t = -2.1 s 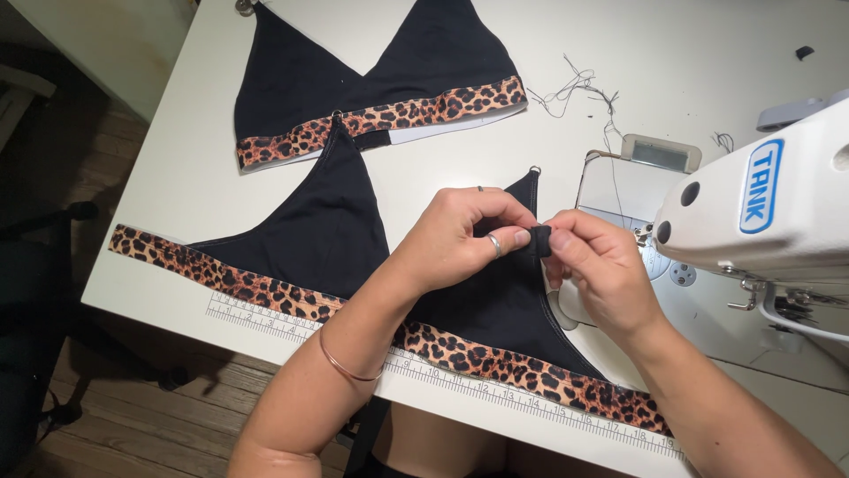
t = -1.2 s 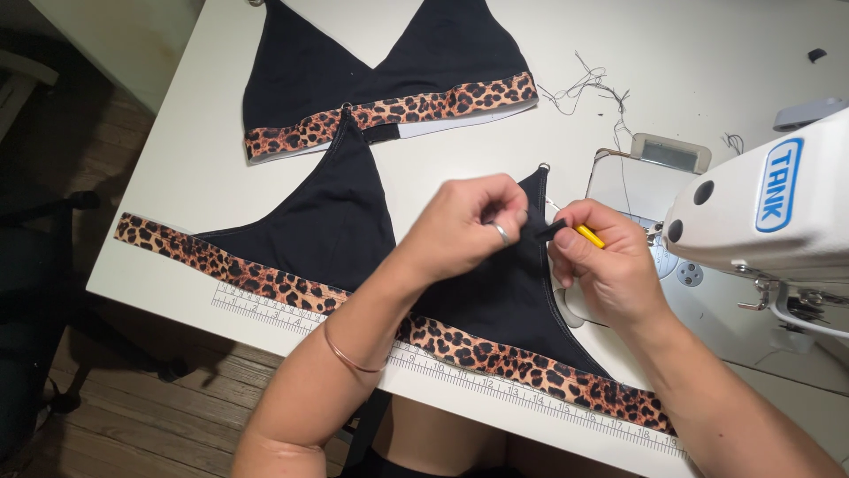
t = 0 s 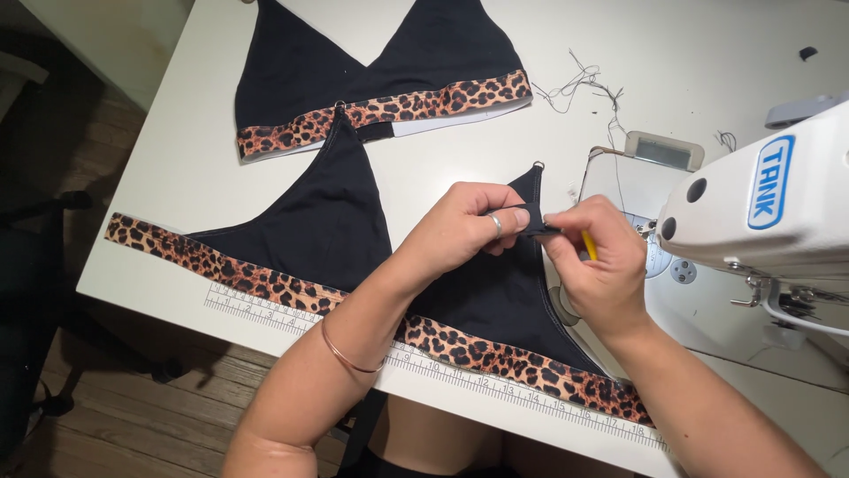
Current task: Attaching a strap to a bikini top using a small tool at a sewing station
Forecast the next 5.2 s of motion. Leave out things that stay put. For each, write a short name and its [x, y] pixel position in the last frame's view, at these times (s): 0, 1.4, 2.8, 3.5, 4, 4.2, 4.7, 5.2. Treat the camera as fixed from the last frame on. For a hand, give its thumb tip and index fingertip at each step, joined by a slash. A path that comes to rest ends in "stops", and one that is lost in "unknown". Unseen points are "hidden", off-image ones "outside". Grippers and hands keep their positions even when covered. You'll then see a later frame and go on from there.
short black elastic strap: [533, 223] [527, 254] [551, 240] [549, 241] [550, 239] [549, 239] [548, 243] [536, 232]
yellow-handled seam ripper: [588, 243] [580, 238] [604, 256] [570, 243] [578, 245] [574, 244] [564, 241] [562, 245]
left hand: [524, 218]/[527, 232] [541, 222]/[557, 191] [542, 237]/[548, 219] [543, 237]/[552, 220] [541, 233]/[550, 216] [542, 234]/[549, 218] [535, 236]/[548, 225] [541, 241]/[547, 224]
right hand: [542, 224]/[548, 220] [552, 223]/[551, 238] [589, 254]/[600, 247] [583, 235]/[574, 240] [581, 244]/[581, 238] [580, 242]/[579, 243] [577, 240]/[572, 249] [565, 240]/[562, 247]

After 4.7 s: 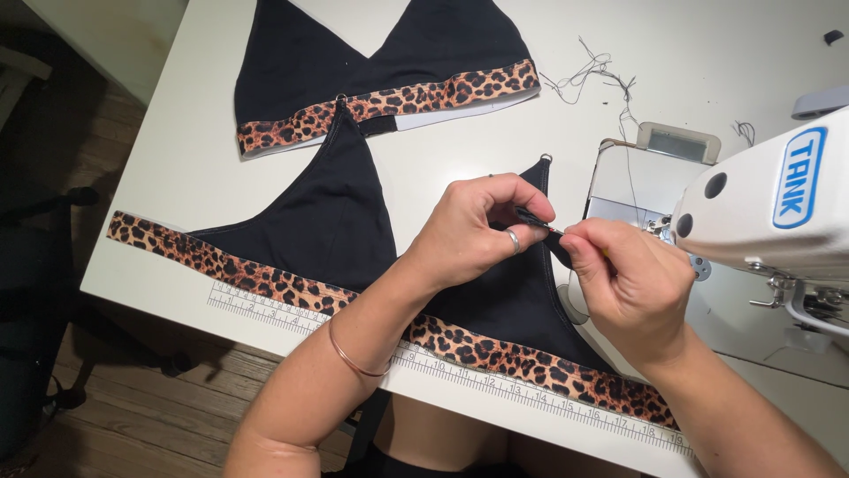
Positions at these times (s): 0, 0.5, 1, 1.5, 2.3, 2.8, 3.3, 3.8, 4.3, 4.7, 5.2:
short black elastic strap: [549, 236] [536, 225] [534, 227] [535, 217] [548, 222] [546, 237] [535, 225] [543, 223] [545, 234] [536, 221] [537, 226]
yellow-handled seam ripper: [565, 235] [563, 238] [576, 251] [606, 235] [587, 222] [581, 222] [595, 231] [593, 247] [589, 240] [606, 232] [585, 252]
left hand: [536, 229]/[549, 218] [542, 235]/[548, 218] [543, 238]/[547, 221] [527, 216]/[531, 168] [521, 218]/[536, 207] [526, 225]/[526, 235] [523, 206]/[521, 218] [537, 219]/[535, 228] [539, 229]/[538, 237] [523, 216]/[524, 227] [528, 218]/[526, 230]
right hand: [578, 234]/[573, 243] [566, 233]/[563, 241] [561, 237]/[557, 242] [563, 237]/[593, 228] [561, 211]/[552, 224] [547, 222]/[542, 235] [554, 224]/[550, 226] [563, 218]/[558, 219] [571, 225]/[567, 236] [580, 212]/[584, 205] [563, 220]/[547, 221]

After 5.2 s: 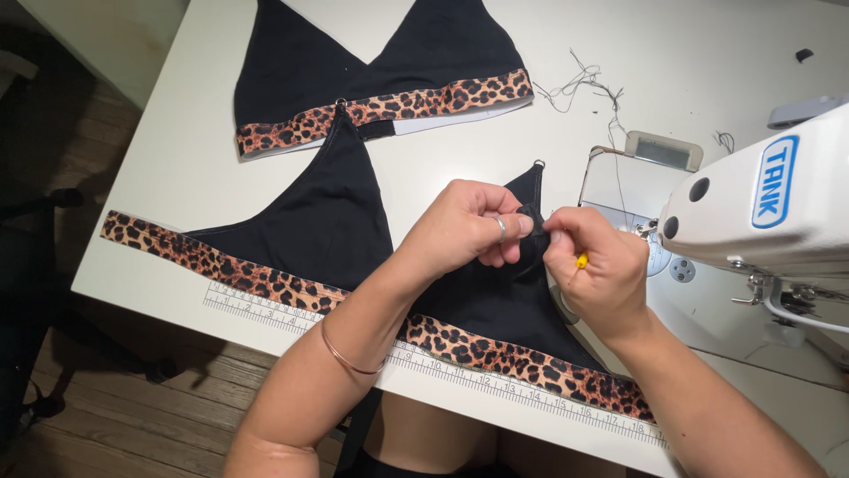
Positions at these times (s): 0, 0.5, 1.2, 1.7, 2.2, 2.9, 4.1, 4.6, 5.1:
short black elastic strap: [535, 234] [527, 243] [530, 222] [525, 228] [531, 219] [528, 211] [531, 220] [519, 195] [515, 186]
yellow-handled seam ripper: [581, 259] [572, 253] [584, 238] [583, 242] [588, 235] [565, 246] [585, 222] [557, 216] [547, 224]
left hand: [526, 226]/[524, 238] [527, 223]/[523, 233] [523, 217]/[517, 228] [514, 213]/[513, 222] [516, 215]/[522, 219] [515, 213]/[513, 218] [520, 220]/[519, 228] [512, 200]/[511, 206] [506, 194]/[503, 199]
right hand: [560, 228]/[545, 229] [549, 231]/[533, 242] [536, 224]/[534, 237] [536, 233]/[534, 248] [544, 219]/[536, 232] [530, 224]/[525, 225] [539, 210]/[542, 232] [566, 222]/[555, 208] [558, 230]/[539, 225]

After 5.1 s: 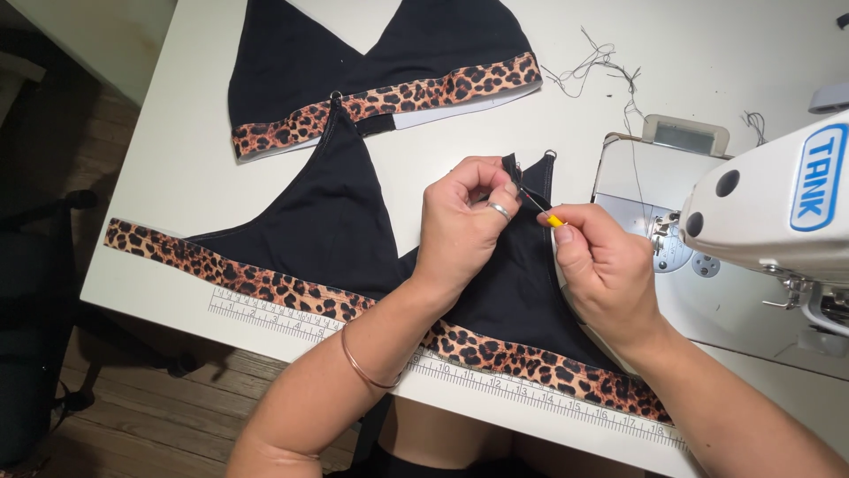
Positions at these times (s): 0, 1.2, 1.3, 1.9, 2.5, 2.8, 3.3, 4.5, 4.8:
yellow-handled seam ripper: [553, 219] [540, 223] [543, 231] [543, 231] [544, 229] [543, 226] [543, 233] stops
right hand: [565, 225]/[545, 220] [551, 238]/[534, 217] [548, 239]/[531, 221] [551, 241]/[532, 223] [550, 237]/[533, 218] [552, 237]/[538, 220] [550, 241]/[529, 223] stops

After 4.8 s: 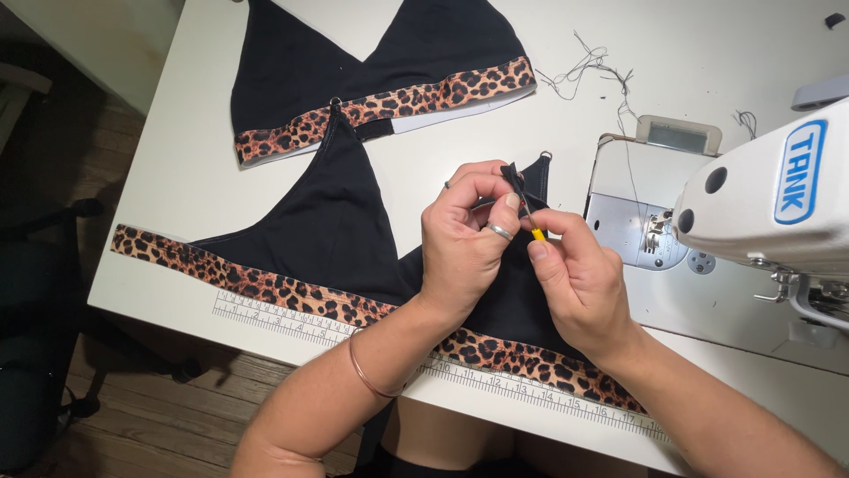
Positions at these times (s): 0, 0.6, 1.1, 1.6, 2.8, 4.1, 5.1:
short black elastic strap: [517, 183] [526, 186] [519, 184] [518, 184] [519, 213] [516, 226] [532, 226]
yellow-handled seam ripper: [537, 232] [539, 227] [536, 234] [534, 234] [596, 232] [579, 231] [582, 196]
left hand: [512, 195]/[511, 203] [518, 200]/[517, 210] [512, 199]/[513, 207] [513, 198]/[513, 207] [522, 226]/[538, 216] [526, 232]/[533, 231] [554, 228]/[554, 222]
right hand: [543, 240]/[525, 225] [543, 235]/[525, 221] [541, 241]/[524, 228] [539, 244]/[522, 228] [565, 225]/[579, 183] [553, 218]/[549, 229] [559, 217]/[549, 219]

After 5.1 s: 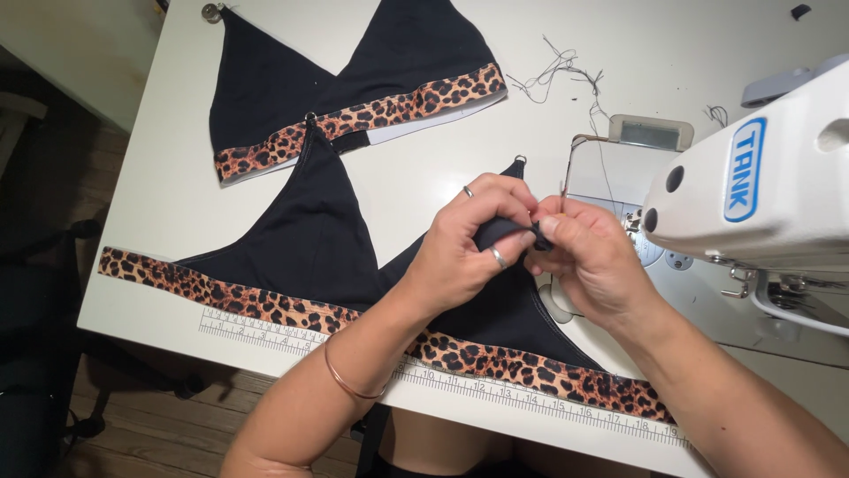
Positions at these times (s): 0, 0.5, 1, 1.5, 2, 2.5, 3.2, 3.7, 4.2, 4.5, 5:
yellow-handled seam ripper: [562, 199] [571, 220] [581, 244] [567, 229] [544, 208] [568, 230] [583, 248] [562, 242] [598, 262] [596, 261] [590, 262]
left hand: [533, 233]/[533, 227] [524, 236]/[517, 228] [529, 245]/[524, 236] [530, 237]/[531, 223] [530, 241]/[539, 216] [513, 231]/[523, 213] [515, 232]/[527, 218] [523, 231]/[528, 213] [524, 239]/[533, 225] stops
right hand: [541, 221]/[532, 223] [545, 226]/[542, 222] [551, 242]/[546, 237] [549, 227]/[544, 239] [538, 225]/[519, 232] [569, 229]/[565, 221] [564, 239]/[560, 230] [560, 238]/[547, 227] [574, 247]/[569, 241] [569, 244]/[562, 237] [564, 246]/[556, 236]

